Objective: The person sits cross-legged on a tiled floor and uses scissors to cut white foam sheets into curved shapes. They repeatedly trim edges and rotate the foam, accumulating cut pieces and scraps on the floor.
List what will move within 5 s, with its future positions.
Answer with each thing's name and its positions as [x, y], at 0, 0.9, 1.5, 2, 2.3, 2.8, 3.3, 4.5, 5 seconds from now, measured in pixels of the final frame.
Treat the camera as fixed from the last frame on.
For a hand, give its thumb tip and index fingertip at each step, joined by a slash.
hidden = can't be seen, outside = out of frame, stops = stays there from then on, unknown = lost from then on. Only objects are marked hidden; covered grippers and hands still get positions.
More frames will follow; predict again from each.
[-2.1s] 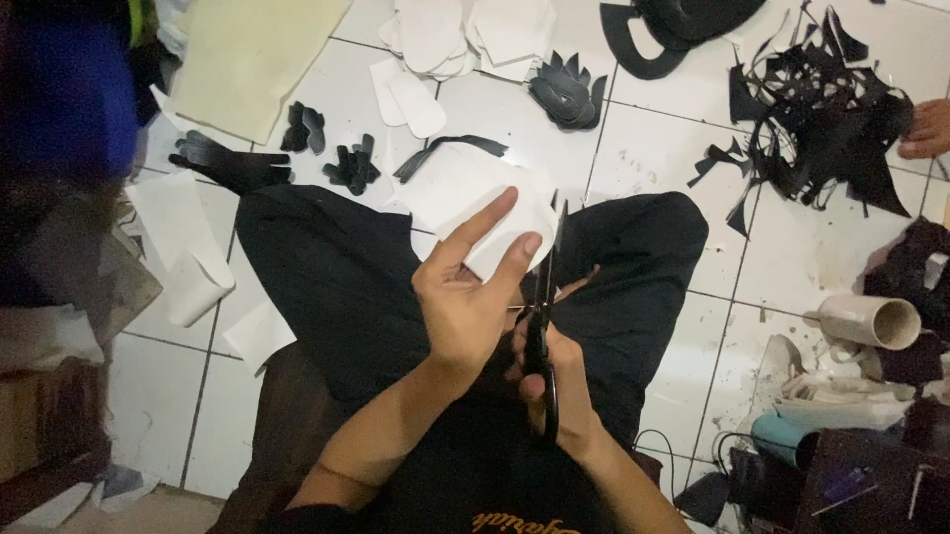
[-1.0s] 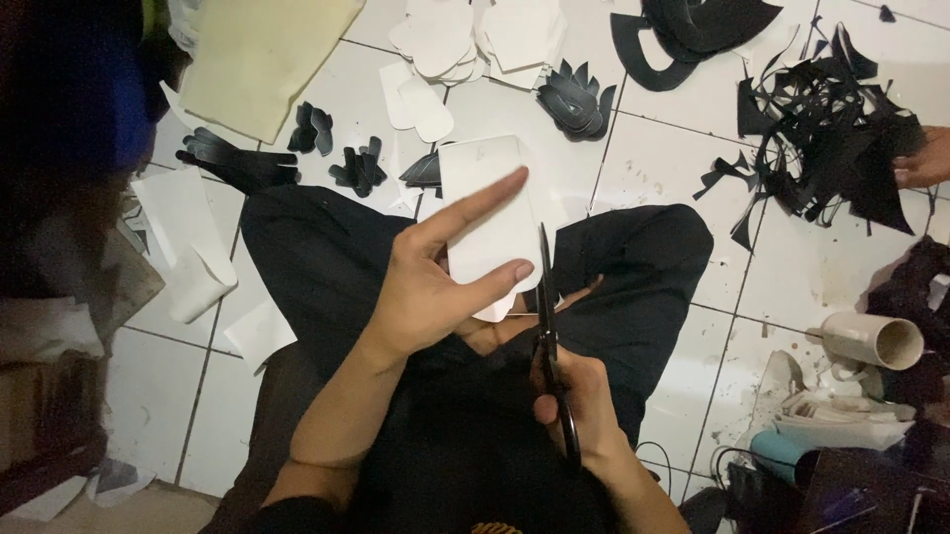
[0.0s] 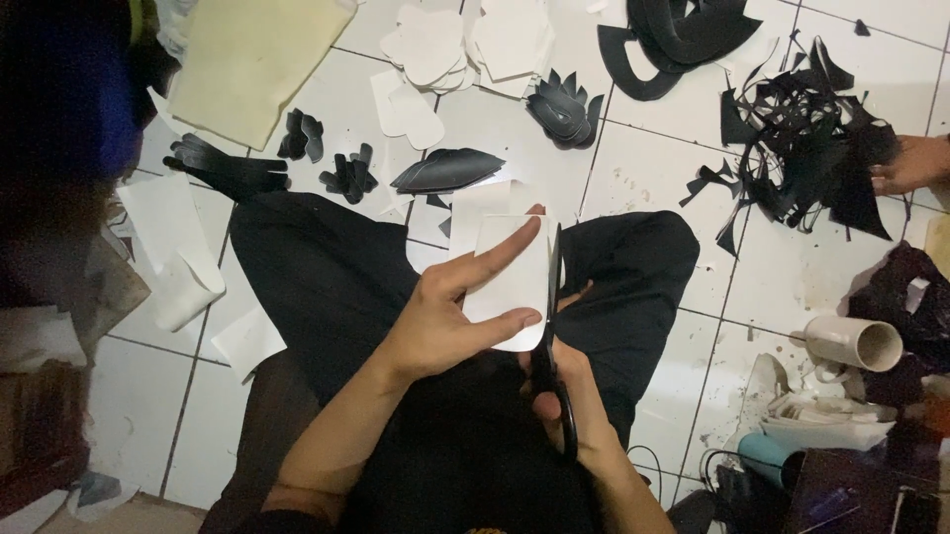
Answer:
large black scissors: [551, 338] [596, 304] [594, 301] [623, 289] [647, 292] [540, 395] [534, 391] [635, 282] [572, 329]
small rounded white foam piece: [508, 282] [410, 113] [407, 99] stops
white foam sheet with traced outline: [478, 205] [478, 205] [484, 270] [508, 303] [496, 301] [475, 299] [475, 303] [512, 318] [488, 296]
left hand: [535, 321]/[531, 224] [421, 132]/[393, 125] [483, 282]/[453, 258] [530, 276]/[551, 223] [500, 307]/[547, 239] [463, 312]/[544, 244] [472, 295]/[532, 231] [495, 274]/[481, 206] [474, 277]/[472, 210]
right hand: [554, 405]/[531, 382] [587, 320]/[570, 344] [590, 309]/[562, 332] [557, 307]/[563, 293] [555, 310]/[573, 297] [551, 453]/[508, 398] [538, 451]/[547, 439] [545, 322]/[572, 302] [567, 389]/[524, 342]

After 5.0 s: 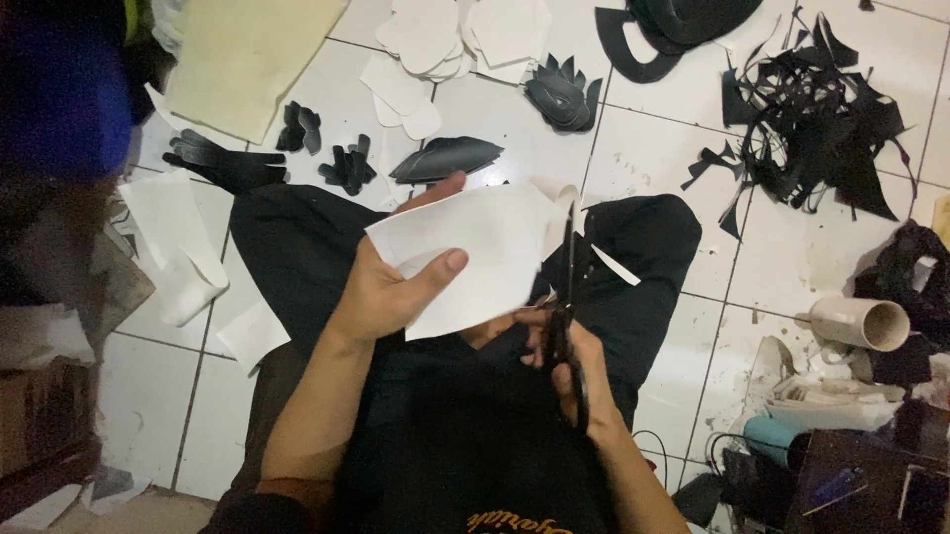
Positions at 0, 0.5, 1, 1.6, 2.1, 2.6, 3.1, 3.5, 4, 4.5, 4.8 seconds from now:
large black scissors: [566, 309] [546, 318] [552, 316] [556, 316] [563, 317] [669, 264] [570, 313] stops
white foam sheet with traced outline: [463, 260] [481, 268] [483, 265] [488, 276] [479, 280] [485, 239] [453, 141] [497, 164] [508, 177] stops
left hand: [464, 257]/[459, 190] [476, 258]/[477, 252] [479, 261]/[475, 247] [481, 273]/[480, 266] [473, 274]/[473, 226] [518, 265]/[523, 236] [485, 182]/[480, 156] [517, 218]/[495, 185] [521, 228]/[498, 192] [525, 230]/[505, 196] [527, 230]/[518, 209]
right hand: [561, 366]/[519, 324] [539, 378]/[523, 339] [553, 378]/[537, 363] [549, 380]/[545, 366] [566, 325]/[539, 365] [553, 278]/[580, 266] [540, 349]/[561, 319] [548, 362]/[531, 313] [565, 381]/[541, 319] [563, 379]/[548, 344] [561, 373]/[552, 357]

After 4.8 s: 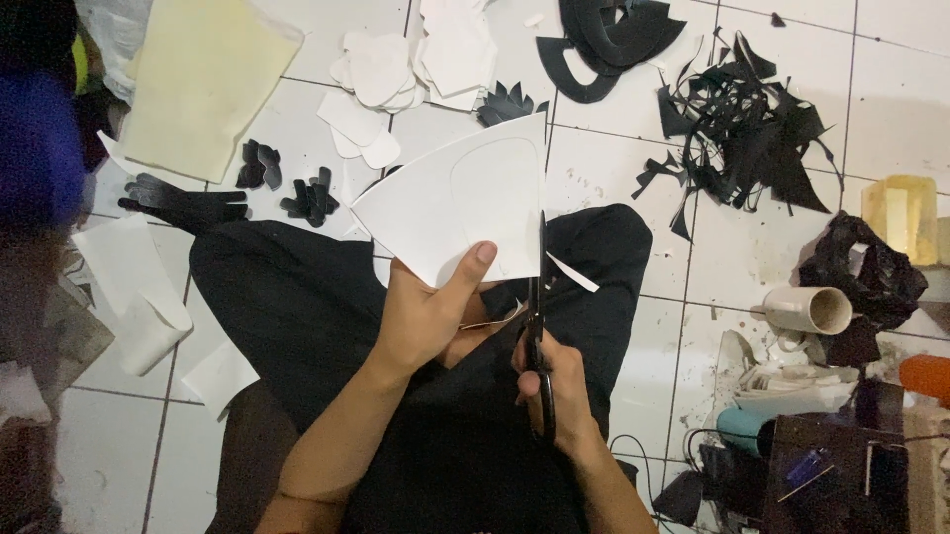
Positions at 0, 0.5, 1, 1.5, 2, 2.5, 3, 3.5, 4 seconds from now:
large black scissors: [536, 323] [547, 323] [541, 320] [550, 315] [549, 303] [543, 322] [530, 323] stops
white foam sheet with traced outline: [463, 205] [482, 243] [474, 243] [475, 258] [476, 261] [466, 229] [467, 226] [467, 217] [464, 218]
left hand: [486, 250]/[477, 231] [501, 280]/[483, 244] [493, 280]/[484, 246] [475, 296]/[474, 255] [511, 303]/[477, 279] [480, 287]/[457, 240] [500, 286]/[498, 258] [495, 269]/[481, 243] [483, 269]/[458, 230]
right hand: [530, 385]/[524, 371] [549, 386]/[519, 352] [536, 381]/[527, 372] [554, 376]/[523, 363] [551, 358]/[506, 304] [538, 383]/[512, 366] [521, 379]/[491, 336] [523, 382]/[511, 368] [534, 396]/[514, 381]

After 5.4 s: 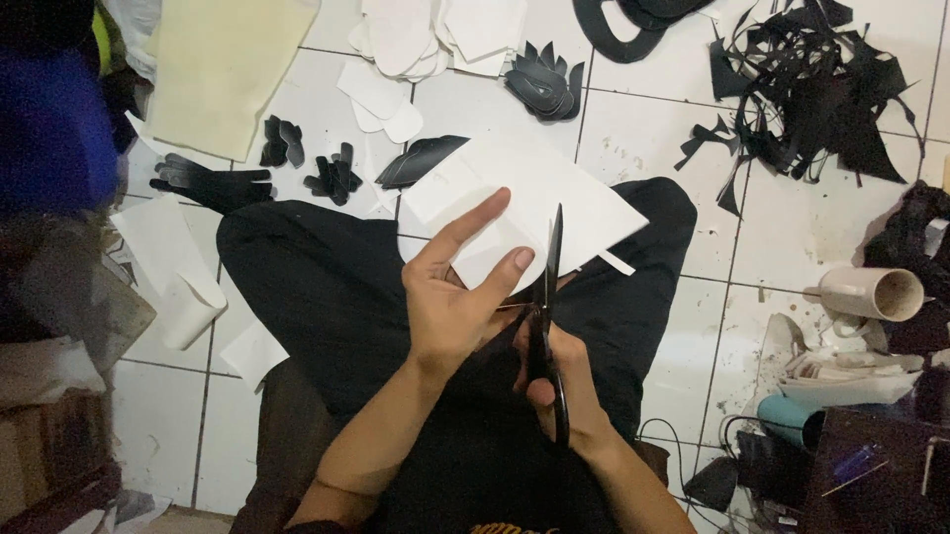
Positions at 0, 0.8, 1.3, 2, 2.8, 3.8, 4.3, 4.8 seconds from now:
large black scissors: [545, 319] [539, 343] [534, 339] [523, 336] [594, 305] [597, 318] [525, 352] [525, 379]
white foam sheet with traced outline: [505, 223] [490, 247] [465, 252] [451, 271] [376, 117] stops
white foam sheet with curled edge: [528, 194] [528, 194] [528, 194] [528, 194] [528, 194] [534, 190] [395, 221] [430, 287]
left hand: [523, 252]/[501, 199] [512, 272]/[499, 181] [503, 281]/[492, 189] [493, 297]/[487, 220] [480, 206]/[467, 191] [540, 183]/[521, 167] [443, 229]/[471, 179] [445, 295]/[517, 251]
right hand: [549, 394]/[522, 365] [534, 419]/[528, 397] [527, 405]/[530, 390] [502, 359]/[515, 374] [590, 324]/[560, 342] [580, 346]/[570, 349] [530, 404]/[504, 369] [537, 436]/[514, 399]

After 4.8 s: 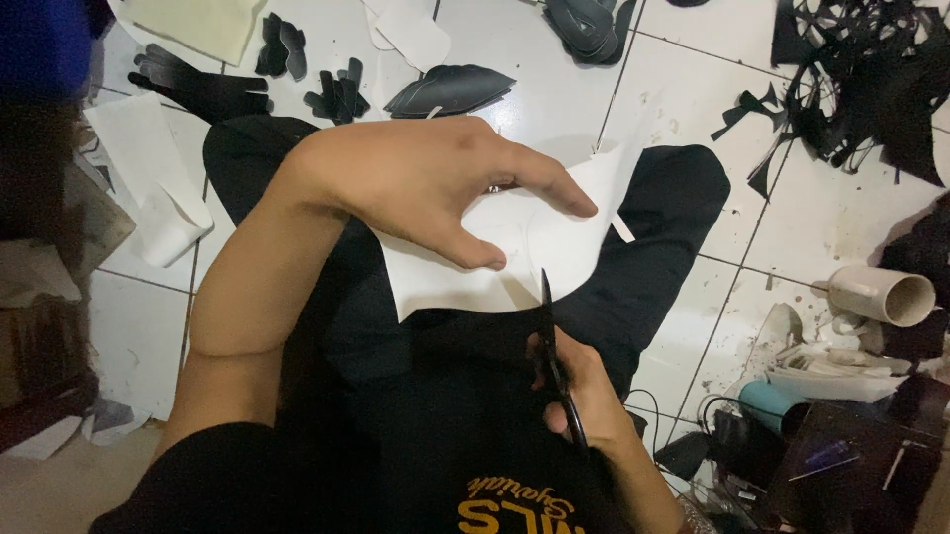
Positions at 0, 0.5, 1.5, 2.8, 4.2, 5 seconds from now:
large black scissors: [552, 353] [545, 354] [543, 352] [620, 233] [556, 315] [557, 313]
white foam sheet with curled edge: [497, 252] [489, 252] [478, 278] [536, 210] [531, 191] [499, 198]
left hand: [492, 257]/[586, 215] [490, 271]/[589, 219] [490, 296]/[592, 245] [542, 257]/[524, 224] [529, 244]/[519, 149] [525, 243]/[512, 146]
right hand: [567, 420]/[532, 369] [552, 420]/[542, 391] [545, 419]/[539, 391] [545, 242]/[577, 245] [575, 402]/[528, 351] [548, 381]/[542, 359]

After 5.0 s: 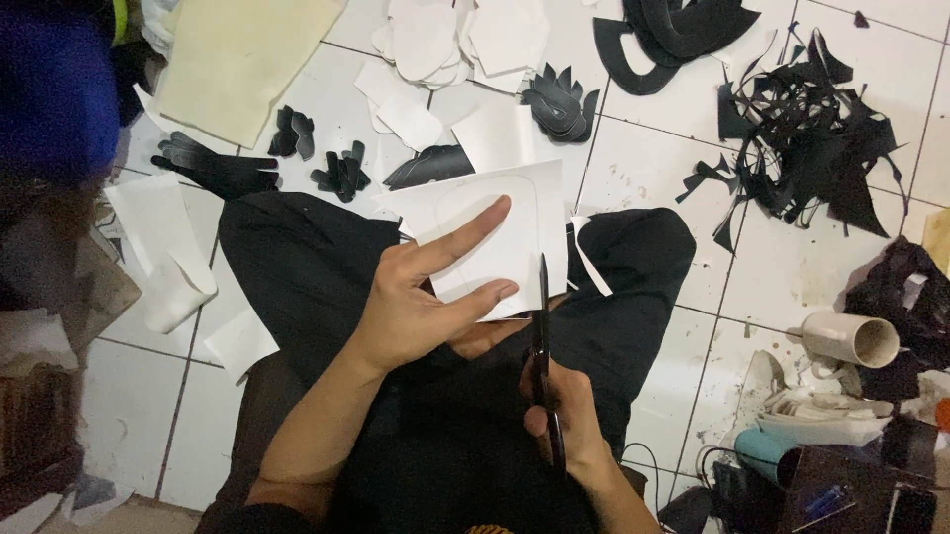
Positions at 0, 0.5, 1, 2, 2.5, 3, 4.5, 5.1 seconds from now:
large black scissors: [545, 356] [550, 355] [548, 350] [562, 330] [557, 335] [559, 322] [552, 340] [561, 340]
white foam sheet with curled edge: [487, 245] [499, 275] [493, 275] [509, 313] [496, 308] [486, 251] [467, 255] [476, 270]
left hand: [512, 290]/[497, 211] [522, 321]/[517, 243] [521, 316]/[517, 238] [519, 299]/[522, 232] [508, 294]/[492, 191] [530, 319]/[540, 310] [504, 280]/[494, 247] [508, 302]/[509, 253]
right hand: [539, 418]/[534, 402] [543, 417]/[522, 392] [541, 413]/[532, 395] [572, 404]/[504, 309] [577, 413]/[541, 390] [556, 386]/[527, 375] [550, 410]/[546, 402] [565, 413]/[533, 384]

